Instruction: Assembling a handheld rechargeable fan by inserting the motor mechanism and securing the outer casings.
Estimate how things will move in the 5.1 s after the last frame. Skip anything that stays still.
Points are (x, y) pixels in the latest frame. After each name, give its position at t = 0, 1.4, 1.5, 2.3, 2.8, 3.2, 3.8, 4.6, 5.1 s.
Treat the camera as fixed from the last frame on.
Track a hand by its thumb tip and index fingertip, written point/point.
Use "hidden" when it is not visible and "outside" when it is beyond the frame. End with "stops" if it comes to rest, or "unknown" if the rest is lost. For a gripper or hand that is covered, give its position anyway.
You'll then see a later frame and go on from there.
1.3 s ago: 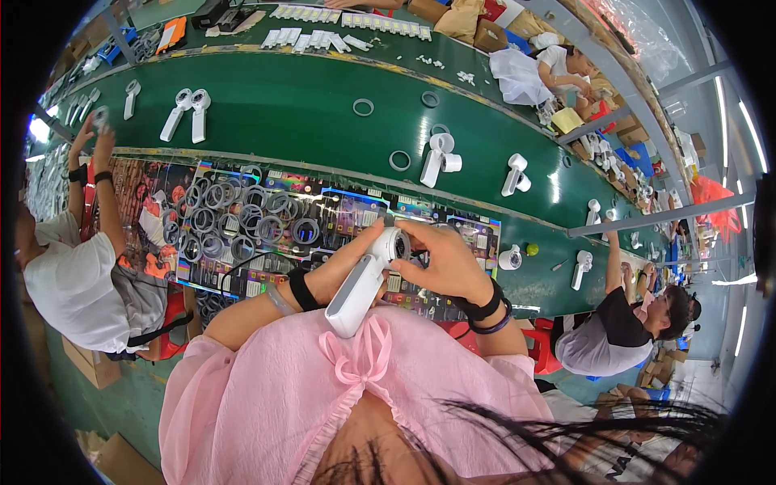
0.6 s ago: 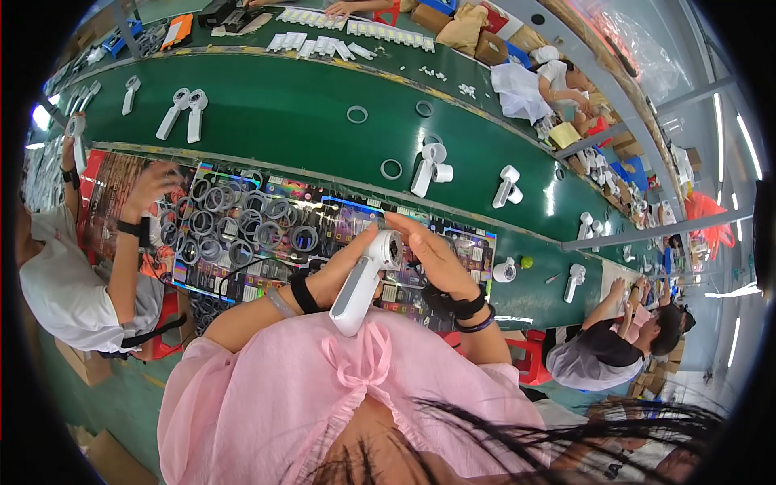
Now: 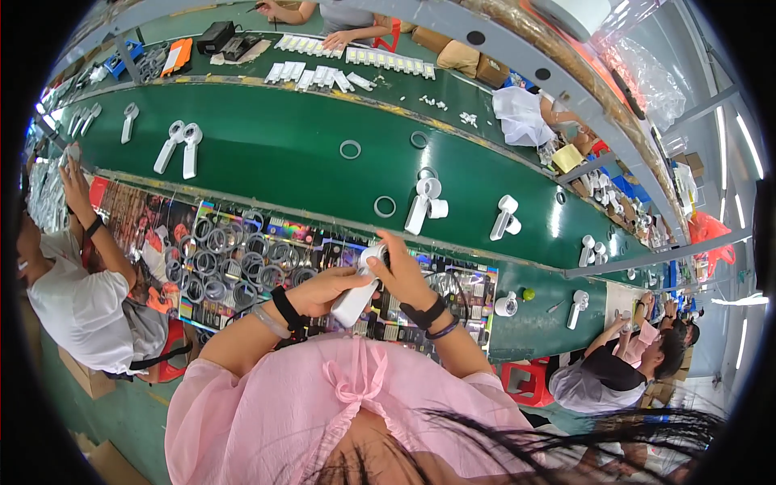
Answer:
white handheld fan: (361, 286) (196, 195) stops
white handheld fan: (421, 206) (421, 206) (421, 206) (421, 206) (421, 206) (381, 194) (338, 268) (311, 390) (314, 374)
gray plastic ring: (384, 206) (351, 188) (349, 187) (179, 237) hidden hidden hidden hidden hidden
gray plastic ring: (427, 175) (413, 166) (412, 166) (202, 235) hidden hidden hidden hidden hidden
left hand: (366, 267)/(376, 277) (341, 182)/(336, 173) (342, 180)/(341, 178) (186, 239)/(180, 235) (185, 242)/(171, 230) (298, 218)/(300, 207) (353, 241)/(346, 210) (327, 231)/(354, 235) (321, 251)/(357, 266)
right hand: (372, 260)/(382, 231) (409, 146)/(409, 146) (418, 152)/(420, 149) (214, 243)/(209, 228) (379, 204)/(383, 187) (390, 199)/(401, 191) (373, 260)/(368, 239) (347, 311)/(329, 272) (361, 290)/(316, 265)

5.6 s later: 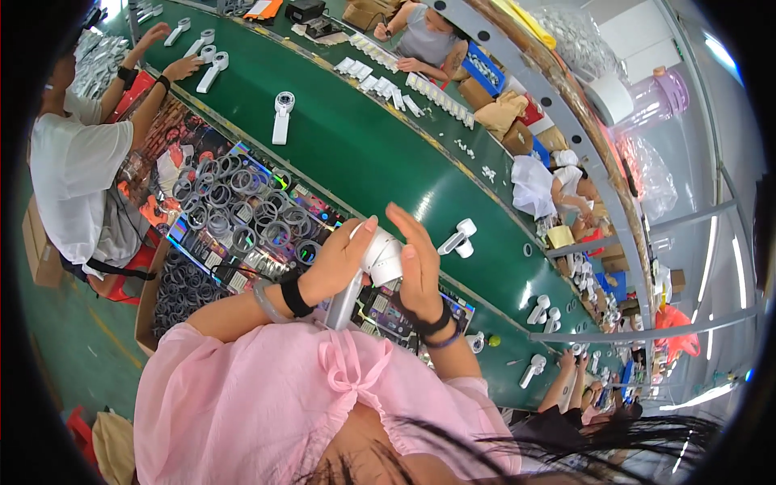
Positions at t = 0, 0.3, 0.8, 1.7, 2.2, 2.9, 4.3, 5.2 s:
white handheld fan: (359, 274) (362, 279) (357, 284) (348, 298) (345, 288) (329, 168) (338, 142) (338, 142)
white handheld fan: (457, 239) (457, 239) (457, 239) (457, 239) (457, 239) (438, 214) (402, 244) (386, 296)
left hand: (371, 221)/(379, 239) (378, 226)/(389, 235) (374, 234)/(385, 262) (349, 240)/(367, 277) (369, 256)/(369, 281) (336, 170)/(333, 171) (390, 227)/(393, 223) (382, 260)/(385, 292)
right hand: (404, 251)/(387, 219) (405, 262)/(384, 227) (394, 237)/(388, 204) (364, 265)/(351, 242) (376, 249)/(381, 231) (429, 238)/(448, 229) (415, 224)/(423, 200) (385, 233)/(376, 237)

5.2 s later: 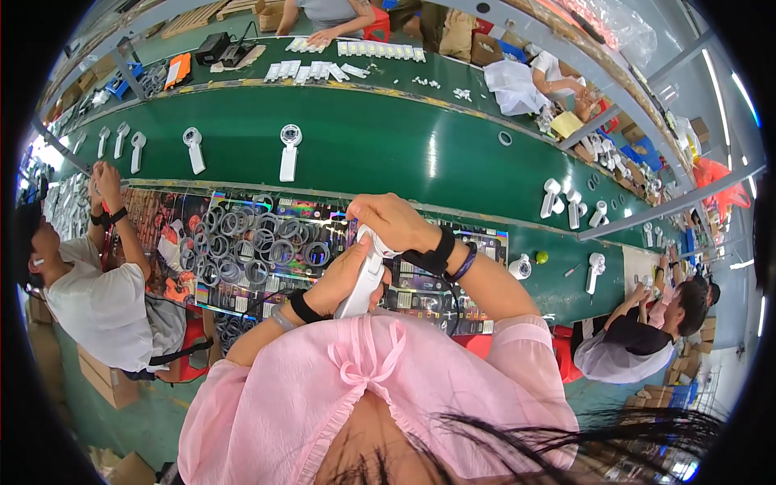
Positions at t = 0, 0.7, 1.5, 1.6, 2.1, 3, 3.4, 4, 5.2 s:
white handheld fan: (366, 274) (376, 274) (359, 198) (328, 171) (280, 156) (267, 140) stops
white handheld fan: (549, 198) (549, 198) (549, 198) (549, 198) (547, 194) (368, 185) (337, 218) (331, 248) (373, 236)
left hand: (365, 235)/(386, 263) (372, 241)/(396, 267) (346, 214)/(351, 213) (323, 183)/(327, 184) (283, 162)/(275, 170) (345, 170)/(359, 181) (344, 184)/(356, 183) (332, 189)/(370, 213) (371, 256)/(377, 251)
right hand: (354, 208)/(354, 214) (387, 204)/(363, 220) (417, 197)/(411, 205) (420, 203)/(418, 203) (521, 214)/(530, 211) (381, 249)/(371, 241) (382, 209)/(385, 173) (380, 201)/(362, 186) (393, 199)/(390, 204)

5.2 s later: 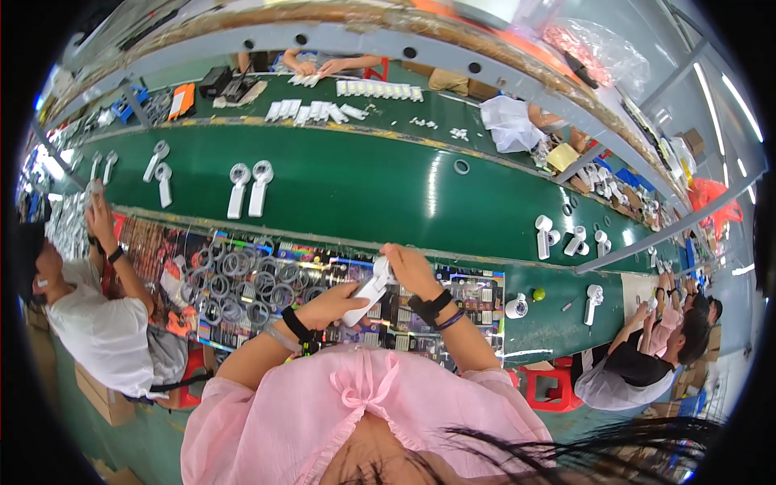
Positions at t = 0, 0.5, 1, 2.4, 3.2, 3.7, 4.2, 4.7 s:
white handheld fan: (369, 291) (317, 200) hidden (266, 185) stops
white handheld fan: (543, 236) (543, 236) (543, 236) (543, 236) (523, 228) (406, 238) (350, 279) (346, 303)
left hand: (368, 304)/(374, 298) (312, 210)/(314, 209) (289, 225)/(286, 218) (194, 275)/(197, 271) (317, 275)/(320, 276) (347, 227)/(348, 239) (337, 231)/(357, 245) (346, 255)/(363, 255)
right hand: (389, 248)/(387, 252) (418, 222)/(421, 216) (430, 200)/(434, 196) (392, 304)/(391, 301) (504, 245)/(516, 246) (396, 254)/(401, 252) (391, 273)/(396, 244) (375, 271)/(381, 246)

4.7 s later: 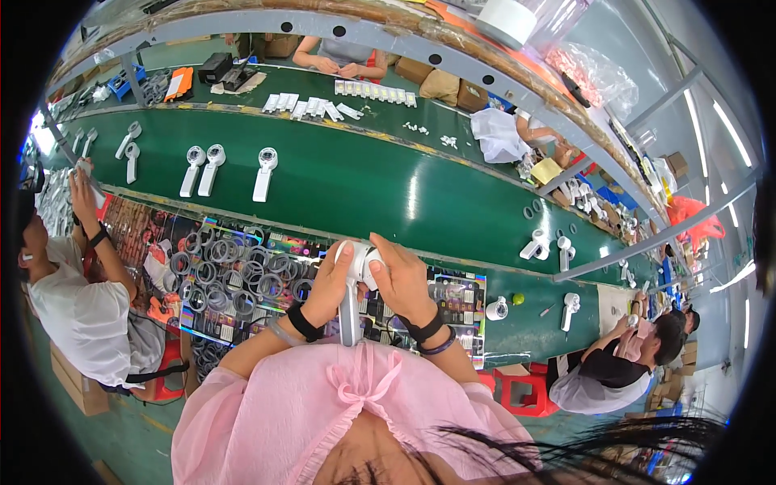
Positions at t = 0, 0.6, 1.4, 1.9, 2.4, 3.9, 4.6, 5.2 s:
white handheld fan: (350, 286) (364, 302) (355, 301) (276, 216) (290, 189) (242, 196) stops
white handheld fan: (533, 245) (533, 245) (533, 245) (533, 245) (533, 245) (335, 257) (359, 300) (355, 304)
left hand: (346, 244)/(361, 245) (355, 259)/(369, 282) (367, 291)/(372, 296) (283, 228)/(286, 227) (282, 202)/(283, 204) (350, 220)/(364, 234) (367, 266)/(385, 289) (353, 264)/(376, 287)
right hand: (374, 260)/(379, 238) (363, 260)/(348, 249) (367, 257)/(360, 262) (389, 269)/(383, 275) (402, 275)/(400, 278) (383, 287)/(383, 265) (369, 243)/(340, 237) (370, 256)/(348, 259)

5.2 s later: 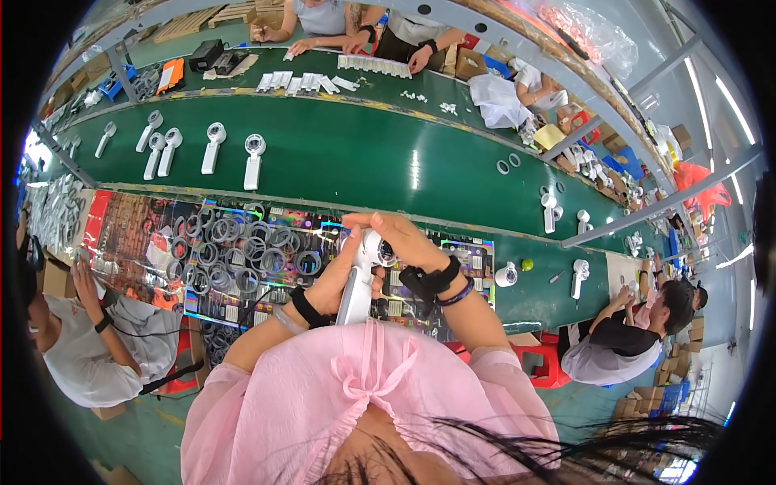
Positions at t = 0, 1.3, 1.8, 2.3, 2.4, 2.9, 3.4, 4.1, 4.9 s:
white handheld fan: (361, 276) (357, 296) (368, 292) (371, 296) (372, 297) (372, 303) (371, 309) (377, 311) (380, 318)
left hand: (355, 228)/(380, 252) (364, 243)/(383, 273) (375, 246)/(391, 282) (376, 250)/(393, 287) (377, 251)/(394, 289) (375, 258)/(392, 301) (378, 264)/(390, 304) (386, 261)/(400, 300) (393, 270)/(406, 303)
right hand: (371, 218)/(349, 223) (378, 234)/(361, 250) (396, 282)/(389, 245) (398, 288)/(395, 251) (397, 289)/(395, 252) (391, 310)/(393, 264) (390, 310)/(396, 270) (400, 305)/(406, 266) (405, 307)/(412, 273)

